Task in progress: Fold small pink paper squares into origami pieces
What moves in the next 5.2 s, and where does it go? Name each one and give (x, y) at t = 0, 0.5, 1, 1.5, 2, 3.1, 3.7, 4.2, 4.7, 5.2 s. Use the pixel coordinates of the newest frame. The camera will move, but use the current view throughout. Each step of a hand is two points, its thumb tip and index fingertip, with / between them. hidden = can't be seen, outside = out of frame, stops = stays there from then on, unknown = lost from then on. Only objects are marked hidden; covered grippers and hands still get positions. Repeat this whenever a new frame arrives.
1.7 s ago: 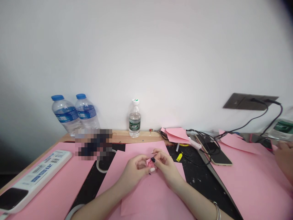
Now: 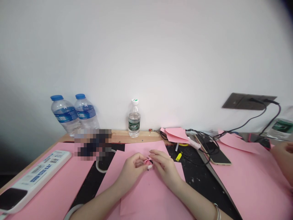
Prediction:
right hand: (154, 160)/(147, 158) (154, 160)/(148, 159) (155, 160)/(149, 156) (155, 160)/(149, 162) (155, 161)/(150, 157) (152, 158)/(154, 165) (157, 160)/(150, 159) (153, 161)/(149, 162) stops

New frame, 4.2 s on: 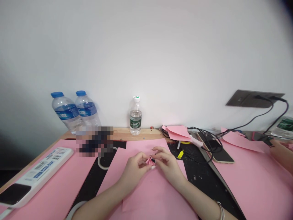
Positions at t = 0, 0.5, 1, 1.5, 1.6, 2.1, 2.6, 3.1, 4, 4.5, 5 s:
left hand: (153, 165)/(150, 164) (153, 160)/(149, 159) (154, 167)/(152, 162) (155, 168)/(153, 164) (155, 168)/(153, 162) (155, 168)/(153, 163) (153, 166)/(149, 159) (151, 159)/(149, 156) (156, 170)/(152, 163) (157, 169)/(153, 166) (157, 168)/(152, 163)
right hand: (155, 159)/(150, 160) (154, 157)/(151, 160) (153, 160)/(152, 161) (154, 157)/(156, 164) (155, 156)/(156, 162) (157, 157)/(157, 162) (156, 159)/(152, 164) (160, 153)/(155, 155) (154, 159)/(156, 166) (155, 157)/(157, 164) (154, 157)/(155, 160)

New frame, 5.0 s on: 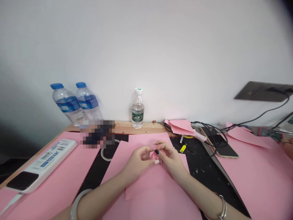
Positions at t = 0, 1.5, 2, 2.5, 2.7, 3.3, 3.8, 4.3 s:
small pink origami flower: (155, 156) (155, 157) (156, 161) (152, 153) (151, 153) (151, 157) (153, 151) (152, 149)
left hand: (159, 161)/(155, 156) (160, 161)/(152, 157) (159, 165)/(154, 161) (156, 156)/(150, 152) (156, 157)/(150, 155) (155, 160)/(149, 158) (156, 153)/(153, 150) (153, 148)/(154, 148)
right hand: (157, 151)/(157, 154) (157, 151)/(160, 159) (156, 151)/(160, 157) (159, 152)/(152, 150) (158, 152)/(151, 150) (157, 156)/(150, 157) (159, 151)/(155, 152) (159, 151)/(157, 152)

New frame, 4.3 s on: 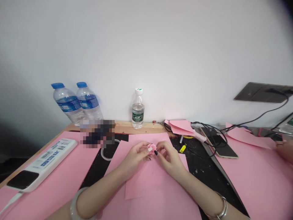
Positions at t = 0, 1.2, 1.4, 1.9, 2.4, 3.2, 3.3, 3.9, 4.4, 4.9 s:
small pink origami flower: (152, 149) (151, 149) (152, 148) (154, 149) (154, 149) (152, 158) (152, 152) (154, 148) (170, 139) (174, 140)
left hand: (153, 148)/(154, 148) (151, 148)/(154, 144) (151, 147)/(152, 145) (154, 151)/(152, 150) (153, 148)/(157, 152) (153, 150)/(152, 162) (152, 148)/(153, 155) (150, 146)/(154, 144) (146, 148)/(150, 146) (144, 151)/(150, 148)
right hand: (159, 151)/(157, 152) (160, 153)/(155, 150) (162, 151)/(160, 147) (160, 154)/(157, 150) (160, 154)/(156, 152) (159, 160)/(152, 157) (159, 157)/(154, 151) (160, 153)/(156, 149) (175, 138)/(172, 138) (179, 137)/(175, 133)

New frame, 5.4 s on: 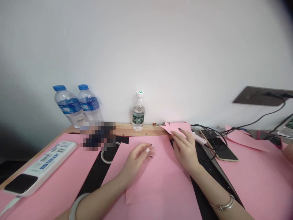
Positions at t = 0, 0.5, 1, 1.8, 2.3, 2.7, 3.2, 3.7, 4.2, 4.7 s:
creased pink paper square: (176, 129) (157, 147) (151, 153) (151, 152) (151, 156) (151, 156) (156, 155) (158, 153) (156, 150) (156, 150)
left hand: (148, 148)/(151, 147) (151, 149)/(155, 147) (143, 142)/(151, 140) (148, 146)/(152, 144) (148, 144)/(153, 144) (146, 144)/(150, 140) (145, 143)/(148, 144) (146, 144)/(148, 143) stops
right hand: (175, 141)/(169, 136) (167, 150)/(169, 142) (160, 162)/(152, 145) (158, 150)/(163, 160) (158, 152)/(161, 158) (158, 152)/(162, 160) (163, 148)/(166, 156) (161, 150)/(158, 147) (160, 150)/(160, 146) (157, 153)/(160, 154)

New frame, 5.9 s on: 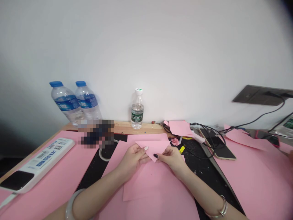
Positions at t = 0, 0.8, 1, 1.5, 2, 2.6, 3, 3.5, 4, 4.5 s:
creased pink paper square: (153, 149) (153, 148) (153, 147) (156, 147) (157, 146) (154, 152) (153, 156) (150, 161) (147, 170) (146, 172)
left hand: (149, 146)/(150, 147) (148, 145)/(149, 148) (148, 145)/(149, 148) (144, 143)/(144, 141) (142, 145)/(142, 149) (146, 148)/(141, 159) (149, 155)/(140, 161) (150, 155)/(138, 159) (151, 156)/(141, 160) (150, 152)/(140, 159)
right hand: (154, 155)/(156, 155) (155, 154)/(159, 152) (155, 152)/(160, 145) (157, 150)/(158, 149) (159, 147)/(165, 152) (156, 149)/(165, 156) (153, 155)/(162, 160) (152, 158)/(162, 163) (150, 163)/(158, 168) (149, 165)/(159, 169)

